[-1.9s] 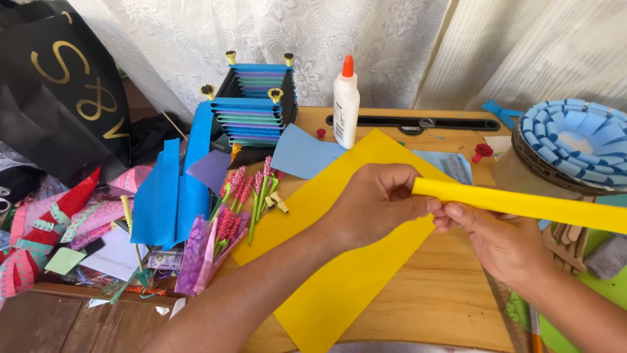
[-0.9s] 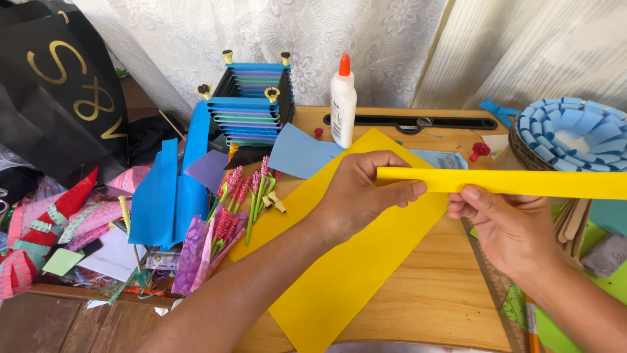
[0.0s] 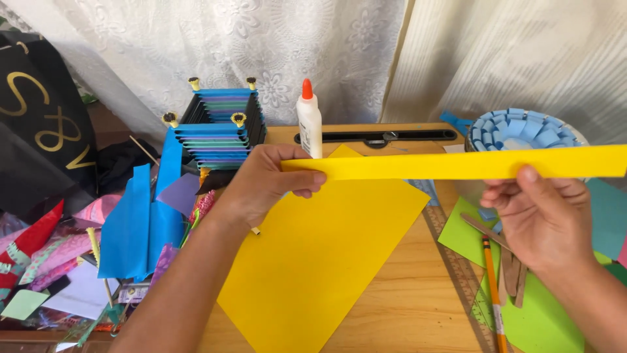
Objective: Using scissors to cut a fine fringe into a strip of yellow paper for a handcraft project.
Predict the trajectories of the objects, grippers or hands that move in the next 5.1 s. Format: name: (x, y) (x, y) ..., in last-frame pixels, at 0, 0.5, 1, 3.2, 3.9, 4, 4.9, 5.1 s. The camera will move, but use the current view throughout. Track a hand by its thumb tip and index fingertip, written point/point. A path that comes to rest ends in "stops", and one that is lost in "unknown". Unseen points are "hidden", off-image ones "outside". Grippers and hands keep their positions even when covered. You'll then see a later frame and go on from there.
yellow paper strip: (460, 166) (491, 208) (515, 217) (499, 216) (532, 213) (534, 215) (520, 228) (525, 233)
black-handled scissors: hidden hidden hidden outside (377, 260) (377, 259) (352, 209) (340, 181)
left hand: (327, 178)/(326, 172) (370, 209)/(362, 208) (395, 218)/(382, 222) outside (362, 264)/(350, 255) (353, 268)/(343, 261) (333, 230)/(339, 194) (350, 206)/(340, 176)
right hand: (512, 181)/(507, 174) (424, 214)/(415, 204) (417, 218)/(410, 206) (413, 231)/(405, 224) (428, 199)/(419, 196) (429, 197)/(421, 186) (443, 188)/(435, 172) (445, 192)/(432, 175)

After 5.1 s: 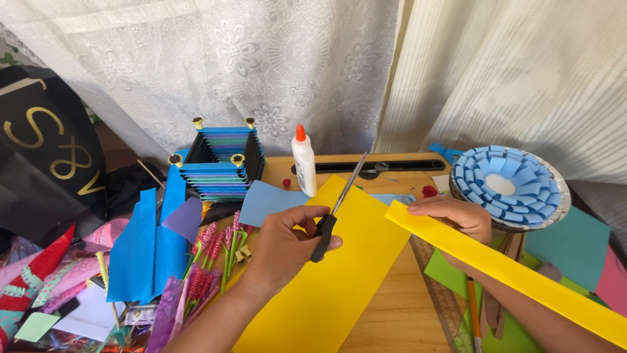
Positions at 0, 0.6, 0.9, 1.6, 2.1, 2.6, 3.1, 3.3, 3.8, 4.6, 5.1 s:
yellow paper strip: (500, 267) (496, 280) (494, 258) (492, 208) (470, 210) (463, 213) stops
black-handled scissors: (332, 216) (372, 205) (369, 193) (353, 226) stops
left hand: (341, 240)/(332, 210) (387, 239)/(383, 210) (382, 225)/(379, 193) (369, 271)/(357, 226) (363, 271)/(362, 232) (361, 275)/(359, 227) (359, 271)/(359, 225) (361, 272)/(360, 227) (361, 271)/(360, 227) (351, 273)/(362, 233) (352, 267)/(362, 233)
right hand: (428, 226)/(417, 209) (423, 262)/(399, 239) (399, 268)/(387, 221) (395, 187)/(393, 189) (384, 199)/(384, 196) (383, 206)/(379, 203) (378, 210)/(384, 199) (378, 211)/(386, 198) (378, 209)/(385, 200) stops

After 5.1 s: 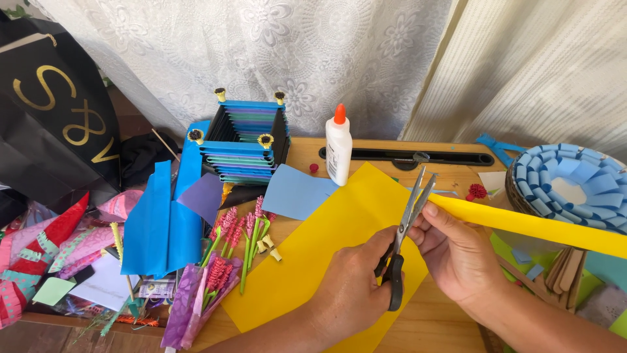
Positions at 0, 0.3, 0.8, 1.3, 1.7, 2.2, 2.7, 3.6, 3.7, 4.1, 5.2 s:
yellow paper strip: (527, 225) (527, 225) (524, 229) (525, 232) (529, 229) (527, 229) (528, 232) (529, 238) (530, 238) (529, 234) (528, 239)
left hand: (392, 274)/(406, 237) (392, 276)/(406, 231) (392, 276)/(406, 233) (390, 273)/(406, 231) (404, 281)/(410, 232) (399, 280)/(411, 231) (396, 277)/(409, 242) (394, 279)/(408, 244) (395, 277)/(408, 242) (403, 284)/(411, 235) (398, 281)/(411, 243)

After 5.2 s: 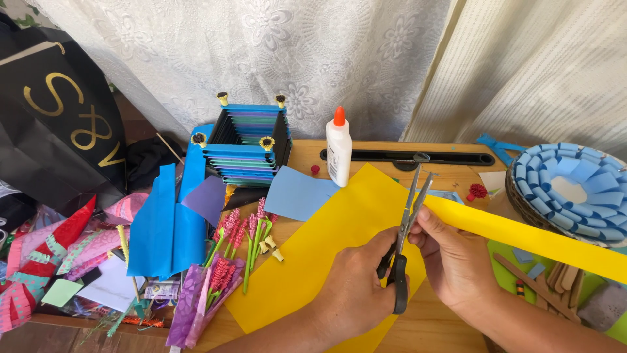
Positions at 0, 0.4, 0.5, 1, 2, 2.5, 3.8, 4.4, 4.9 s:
left hand: (398, 280)/(411, 242) (397, 279)/(412, 242) (397, 278)/(408, 248) (407, 284)/(413, 237) (399, 279)/(409, 245) (403, 279)/(410, 239) (399, 281)/(410, 255) (401, 280)/(413, 247) (405, 283)/(414, 243)
right hand: (420, 211)/(429, 212) (421, 211)/(427, 211) (421, 210)/(427, 211) (426, 209)/(431, 206) (419, 211)/(425, 212) (422, 210)/(427, 210) (424, 208)/(431, 203) (422, 210)/(426, 211) (428, 207)/(437, 202)

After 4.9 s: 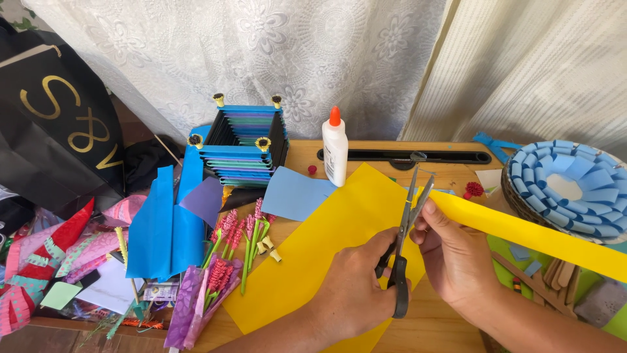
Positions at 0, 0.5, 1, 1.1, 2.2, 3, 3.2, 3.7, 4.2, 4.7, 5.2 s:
left hand: (403, 281)/(411, 241) (397, 280)/(409, 247) (397, 280)/(411, 245) (396, 279)/(410, 246) (406, 286)/(408, 245) (400, 284)/(411, 249) (400, 283)/(410, 252) (397, 282)/(404, 261) (401, 281)/(407, 248) (402, 282)/(412, 240) (403, 282)/(411, 240)

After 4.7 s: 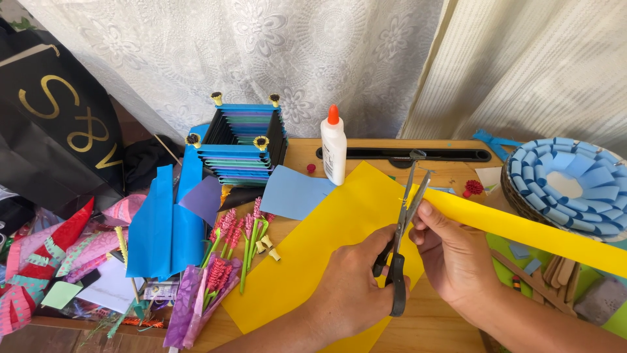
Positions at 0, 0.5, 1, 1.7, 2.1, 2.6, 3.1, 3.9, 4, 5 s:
left hand: (400, 281)/(410, 238) (401, 281)/(409, 238) (401, 281)/(410, 238) (394, 278)/(405, 247) (396, 274)/(401, 258) (394, 278)/(401, 256) (399, 280)/(407, 245) (397, 278)/(402, 258) stops

